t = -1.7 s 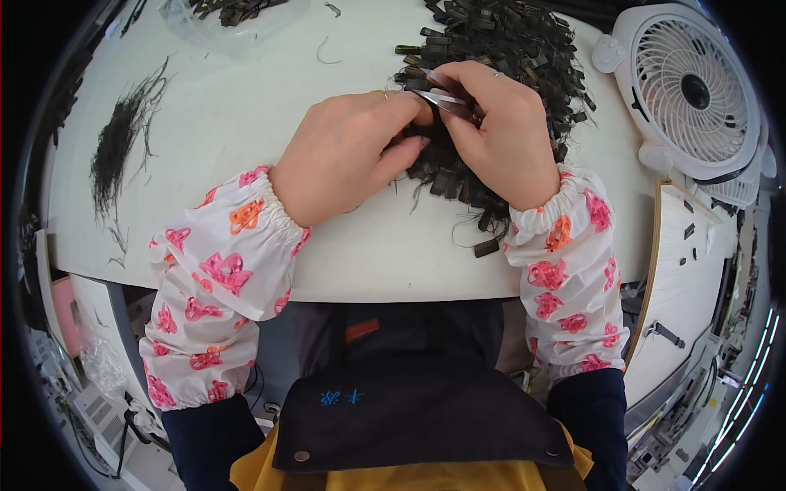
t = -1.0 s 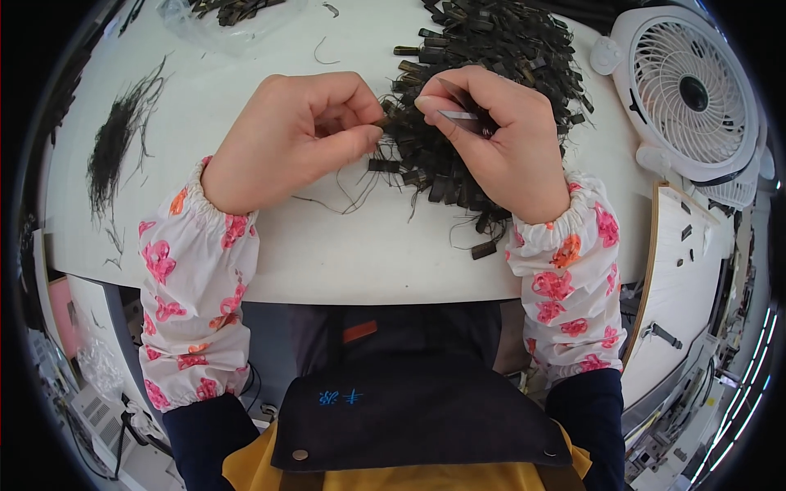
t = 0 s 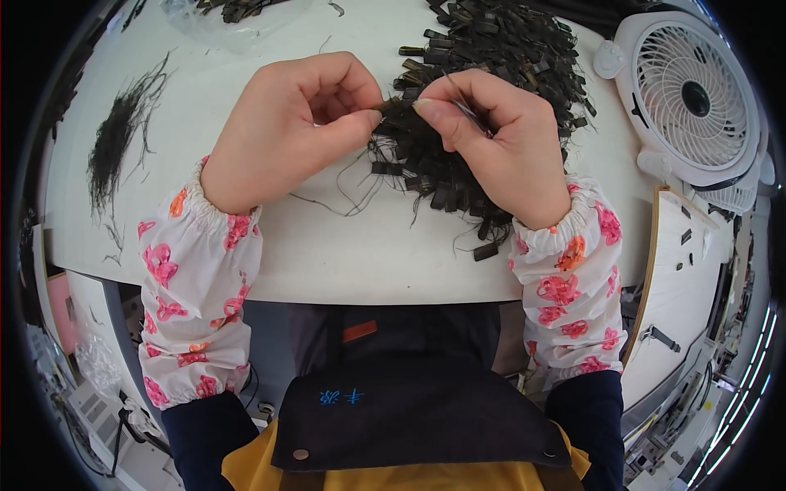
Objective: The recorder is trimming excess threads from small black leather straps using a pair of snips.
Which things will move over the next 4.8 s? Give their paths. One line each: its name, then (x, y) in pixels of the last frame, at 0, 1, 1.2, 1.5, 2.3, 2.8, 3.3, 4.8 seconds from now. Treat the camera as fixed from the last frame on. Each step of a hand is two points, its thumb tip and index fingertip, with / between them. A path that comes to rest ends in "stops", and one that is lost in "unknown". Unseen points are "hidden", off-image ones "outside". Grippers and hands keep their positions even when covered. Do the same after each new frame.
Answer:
metal thread snips: (473, 113) (427, 145) (427, 149) (438, 142) (444, 135) (412, 153) (441, 91) (439, 92)
small black leather strap: (387, 109) (403, 96) (399, 106) (395, 114) (394, 86) (391, 74) (398, 73) (404, 88)
left hand: (363, 119)/(357, 109) (381, 83)/(388, 84) (386, 85)/(392, 84) (378, 104)/(396, 82) (378, 88)/(385, 88) (380, 75)/(386, 75) (383, 76)/(389, 77) (396, 86)/(398, 93)
right hand: (422, 117)/(428, 104) (415, 143)/(416, 132) (411, 147)/(414, 132) (418, 145)/(419, 123) (434, 131)/(429, 119) (406, 143)/(412, 132) (429, 97)/(446, 62) (430, 102)/(437, 59)

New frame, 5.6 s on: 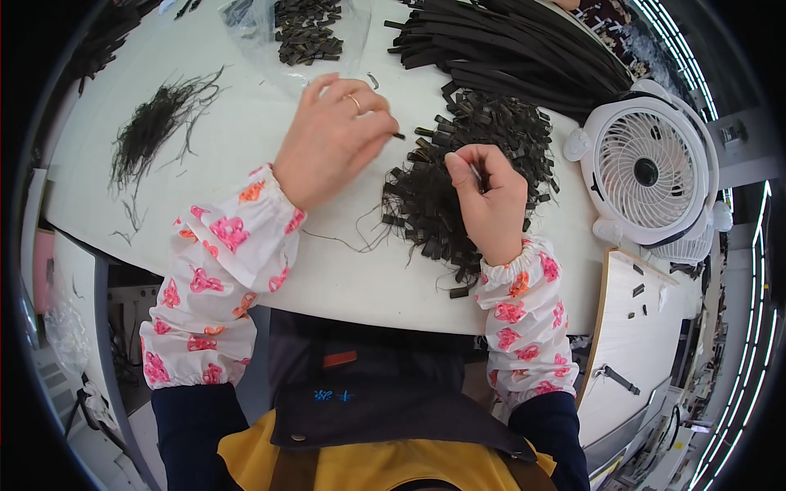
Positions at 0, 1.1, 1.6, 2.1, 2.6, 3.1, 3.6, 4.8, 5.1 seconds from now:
metal thread snips: (479, 176) (456, 191) (425, 195) (436, 195) (433, 199) (445, 189) (445, 185) (470, 188) (442, 163)
small black leather strap: hidden (413, 181) (402, 183) (405, 179) (405, 186) (411, 182) (417, 178) (404, 139) (407, 151)
left hand: (379, 130)/(385, 125) (405, 185)/(403, 186) (391, 181)/(395, 180) (381, 169)/(391, 155) (392, 190)/(403, 181) (389, 184)/(403, 173) (391, 175)/(414, 165) (393, 141)/(396, 146) (401, 148)/(402, 153)
right hand: (442, 163)/(451, 162) (416, 190)/(424, 175) (406, 194)/(416, 187) (412, 193)/(422, 186) (407, 197)/(418, 193) (415, 184)/(412, 210) (410, 190)/(408, 180) (420, 192)/(455, 151) (431, 169)/(451, 144)

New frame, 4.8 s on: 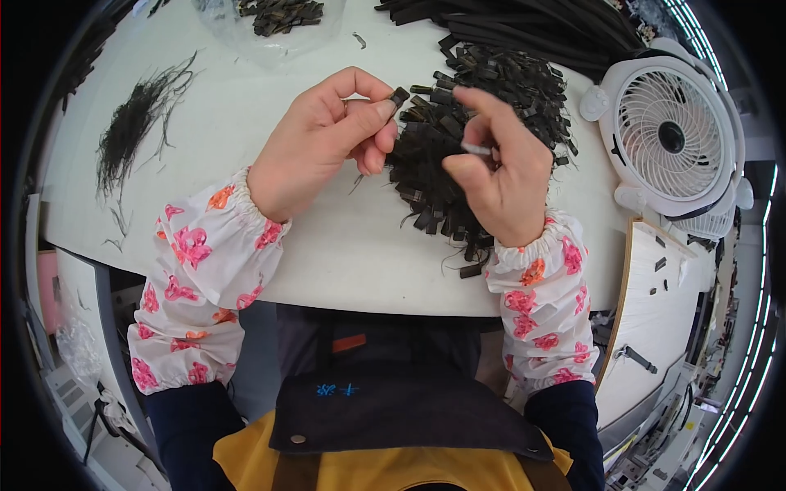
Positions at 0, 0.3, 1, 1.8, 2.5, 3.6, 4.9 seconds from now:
metal thread snips: (480, 151) (446, 123) (438, 129) (457, 154) (426, 128) (441, 120) (484, 106)
small black leather strap: (398, 98) (403, 111) (408, 121) (416, 161) (409, 129) hidden hidden
tuft of loose black threads: (304, 112) (304, 112) (304, 112) (304, 112) (304, 112) (184, 115) hidden
left hand: (385, 101)/(390, 106) (396, 108)/(398, 115) (402, 119)/(400, 126) (414, 165)/(418, 173) (397, 131)/(407, 136) (162, 126)/(176, 107) (421, 150)/(423, 123)
right hand: (420, 158)/(460, 109) (433, 131)/(454, 101) (429, 137)/(444, 105) (422, 157)/(431, 133) (424, 141)/(436, 115) (427, 130)/(446, 107) (472, 110)/(465, 91)

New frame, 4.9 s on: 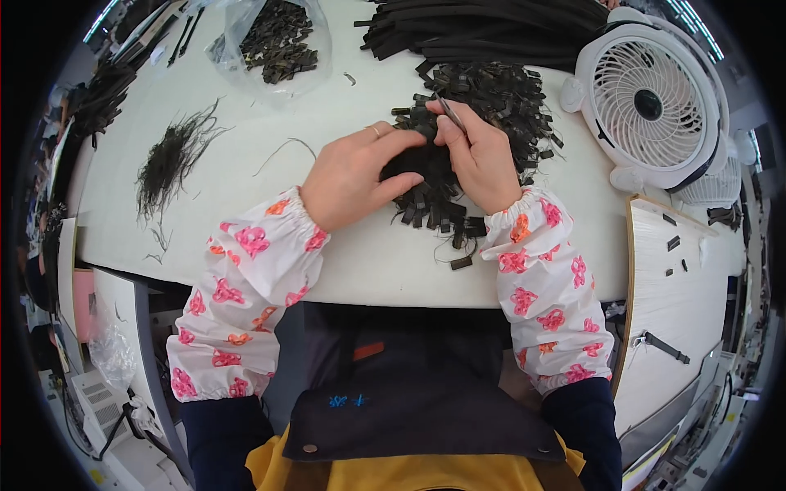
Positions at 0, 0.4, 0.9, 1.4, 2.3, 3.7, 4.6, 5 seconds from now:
metal thread snips: (452, 115) (447, 131) (457, 135) (387, 146) (427, 148) (431, 131) (399, 132) (399, 133)
small black leather strap: hidden (350, 132) (348, 149) (357, 156) (381, 159) (388, 120) (365, 126) (369, 130)
left hand: (403, 163)/(402, 140) (330, 111)/(334, 104) (334, 151)/(342, 137) (345, 159)/(343, 138) (367, 162)/(369, 156) (371, 131)/(378, 130) (355, 129)/(364, 130) (359, 133)/(365, 134)
right hand: (441, 120)/(435, 106) (432, 133)/(435, 127) (438, 134)/(442, 127) (364, 164)/(364, 146) (399, 155)/(404, 149) (419, 138)/(425, 114) (401, 147)/(406, 116) (404, 148)/(407, 117)

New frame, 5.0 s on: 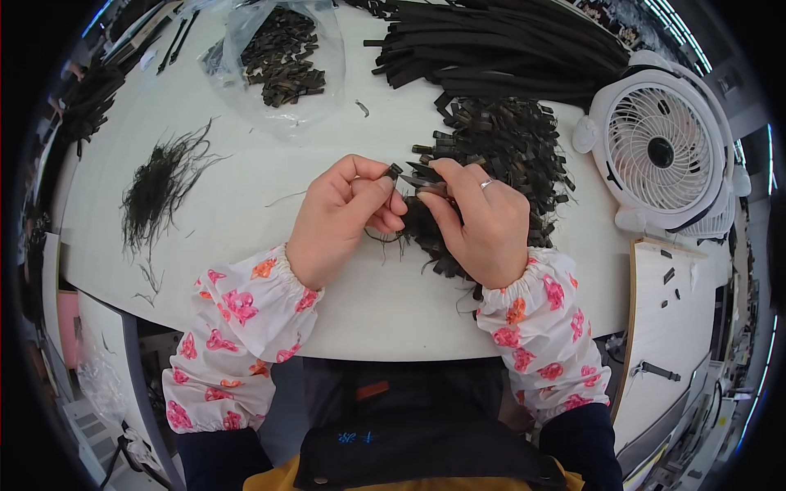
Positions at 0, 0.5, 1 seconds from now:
metal thread snips: (429, 182) (420, 184) (443, 211)
small black leather strap: (393, 173) (401, 184) (412, 212)
left hand: (385, 178)/(390, 177) (393, 186)/(399, 187) (407, 218)/(423, 221)
right hand: (431, 197)/(440, 165) (431, 202)/(439, 176) (419, 218)/(426, 196)

